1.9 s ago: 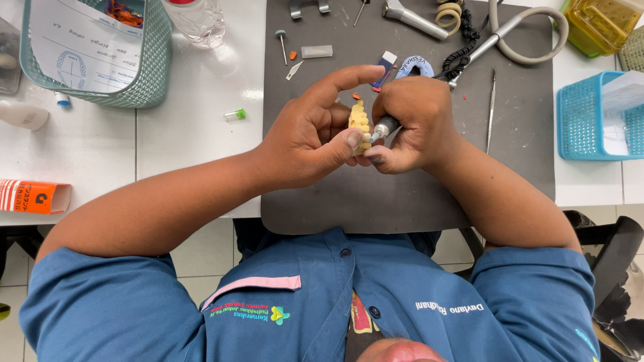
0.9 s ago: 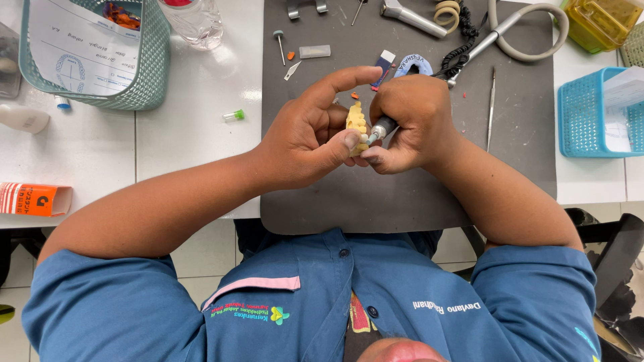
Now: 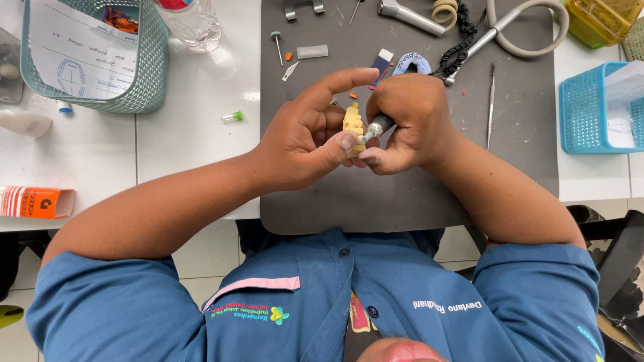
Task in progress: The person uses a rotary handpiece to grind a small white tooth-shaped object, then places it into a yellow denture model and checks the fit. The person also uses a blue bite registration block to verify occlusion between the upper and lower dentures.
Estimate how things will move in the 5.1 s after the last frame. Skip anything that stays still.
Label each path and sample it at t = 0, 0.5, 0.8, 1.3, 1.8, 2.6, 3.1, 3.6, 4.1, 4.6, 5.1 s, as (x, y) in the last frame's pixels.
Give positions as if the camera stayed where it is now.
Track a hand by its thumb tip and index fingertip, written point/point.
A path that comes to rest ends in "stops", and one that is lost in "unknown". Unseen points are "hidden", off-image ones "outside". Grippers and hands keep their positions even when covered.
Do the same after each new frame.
yellow dental model: (353, 129) (349, 118) (341, 103) (345, 112) (347, 112) (338, 102) (353, 106) (354, 120) (355, 118) (296, 52) (314, 56)
black rotary handpiece: (382, 123) (385, 121) (409, 123) (413, 136) (417, 147) (411, 49) (389, 116) (402, 118) (422, 122) stops
left hand: (351, 137)/(364, 77) (346, 127)/(357, 72) (339, 118)/(336, 84) (345, 126)/(338, 95) (347, 125)/(339, 96) (338, 119)/(329, 82) (362, 130)/(348, 114) (357, 139)/(365, 140) (364, 145)/(370, 95) (276, 31)/outside (330, 76)/(312, 12)
right hand: (355, 157)/(382, 121) (351, 148)/(382, 120) (355, 133)/(384, 91) (361, 132)/(374, 96) (368, 132)/(371, 109) (412, 72)/(420, 37) (395, 121)/(391, 100) (377, 127)/(389, 118) (367, 134)/(376, 118) (419, 52)/(429, 29) (382, 86)/(402, 45)

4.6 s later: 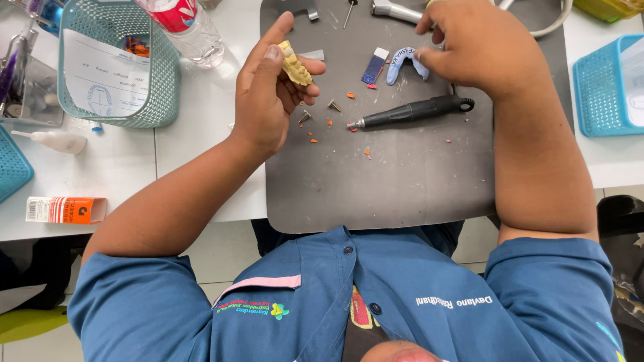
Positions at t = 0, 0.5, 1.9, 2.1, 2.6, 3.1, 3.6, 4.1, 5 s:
yellow dental model: (294, 65) (310, 67) (324, 69) (325, 70) (336, 85) (334, 98) (330, 102) (325, 92) (296, 81)
blue dental model: (406, 59) (406, 59) (406, 59) hidden hidden hidden hidden (423, 52) (326, 88)
blue, red and white articulating paper strip: (375, 65) (375, 65) (378, 49) (374, 55) (360, 80) (356, 96) (356, 94) (348, 68) (323, 57)
left hand: (271, 49)/(288, 16) (324, 83)/(306, 28) (313, 70)/(336, 49) (305, 62)/(333, 55) (306, 56)/(352, 84) (347, 109)/(362, 87) (344, 102)/(358, 93) (334, 87)/(347, 77) (315, 76)/(318, 52)
right hand: (414, 50)/(423, 27) (383, 88)/(399, 46) (391, 56)/(398, 51) (386, 63)/(393, 49) (373, 81)/(370, 70) (368, 90)/(366, 78) (375, 89)/(373, 60) (420, 79)/(428, 38) (324, 123)/(337, 66)

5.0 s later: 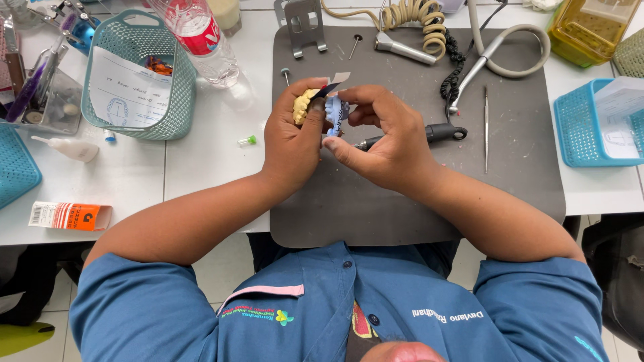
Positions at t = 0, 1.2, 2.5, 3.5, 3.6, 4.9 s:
yellow dental model: (305, 106) (318, 101) (332, 111) (332, 134) (332, 133) (338, 155)
blue dental model: (334, 113) (340, 102) (350, 118) (336, 154) (336, 154) (337, 172)
blue, red and white articulating paper strip: (330, 86) (333, 81) (335, 126) (347, 137) (348, 137) (365, 154)
left hand: (322, 102)/(325, 82) (315, 111)/(330, 74) (331, 139)/(338, 84) (361, 165)/(347, 102) (359, 164)/(347, 100) (360, 174)/(357, 128)
right hand: (329, 144)/(344, 95) (332, 129)/(348, 84) (335, 157)/(360, 111) (351, 143)/(363, 130) (351, 141)/(363, 130) (366, 156)/(372, 150)

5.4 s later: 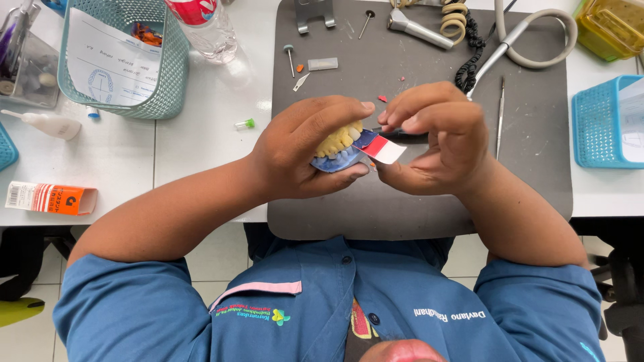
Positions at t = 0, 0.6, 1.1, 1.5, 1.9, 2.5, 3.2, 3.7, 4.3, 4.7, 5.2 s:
yellow dental model: (339, 139) (340, 127) (340, 130) (340, 133) (341, 137) (338, 138) (341, 137) (343, 142) (344, 147) (343, 159) (361, 132)
blue dental model: (337, 161) (342, 148) (342, 150) (345, 152) (345, 156) (354, 153) (353, 154) (347, 160) (341, 167) (343, 174) (363, 152)
blue, red and white articulating paper strip: (377, 147) (374, 127) (375, 132) (376, 127) (380, 137) (381, 133) (382, 136) (383, 139) (375, 166) (357, 191) (346, 163)
left hand: (370, 172)/(365, 108) (370, 165)/(360, 100) (369, 168)/(360, 105) (367, 176)/(363, 106) (369, 177)/(369, 109) (337, 167)/(361, 115) (335, 153)/(364, 115) (374, 184)/(368, 109) (368, 183)/(376, 126) (347, 208)/(371, 151) (339, 166)/(368, 116)
right hand: (366, 163)/(408, 122) (355, 141)/(376, 128) (357, 144)/(380, 133) (361, 143)/(382, 131) (358, 152)/(387, 134) (359, 146)/(385, 130) (362, 149)/(388, 132) (358, 151)/(384, 136) (364, 160)/(389, 152) (348, 179)/(391, 146) (356, 152)/(385, 120)

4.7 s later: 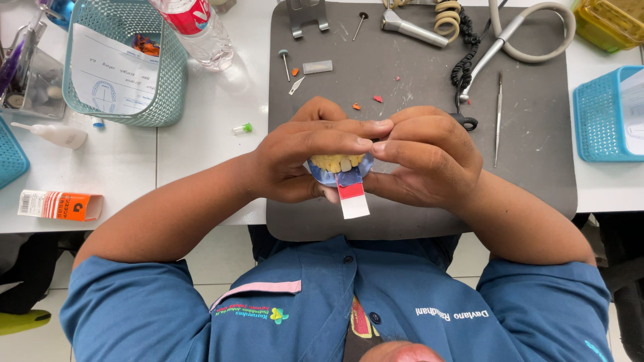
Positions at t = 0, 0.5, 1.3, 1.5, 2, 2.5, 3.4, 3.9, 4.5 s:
yellow dental model: (337, 161) (354, 133) (355, 122) (357, 125) (362, 128) (360, 120) (361, 141) (362, 145) (364, 148)
blue dental model: (337, 176) (357, 153) (364, 143) (366, 146) (366, 149) (364, 141) (363, 160) (364, 165) (365, 167)
blue, red and white articulating paper strip: (351, 192) (340, 165) (334, 149) (336, 151) (329, 145) (331, 150) (332, 172) (334, 179) (335, 180)
left hand: (343, 209)/(363, 152) (333, 168)/(361, 118) (344, 147)/(354, 107) (344, 150)/(357, 107) (350, 151)/(367, 111) (350, 157)/(352, 98) (342, 160)/(360, 120) (331, 150)/(361, 129) (336, 152)/(366, 132)
right hand: (343, 181)/(382, 146) (351, 154)/(377, 121) (347, 160)/(371, 109) (349, 161)/(373, 113) (347, 157)/(376, 120) (358, 157)/(383, 137) (365, 171)/(380, 161) stops

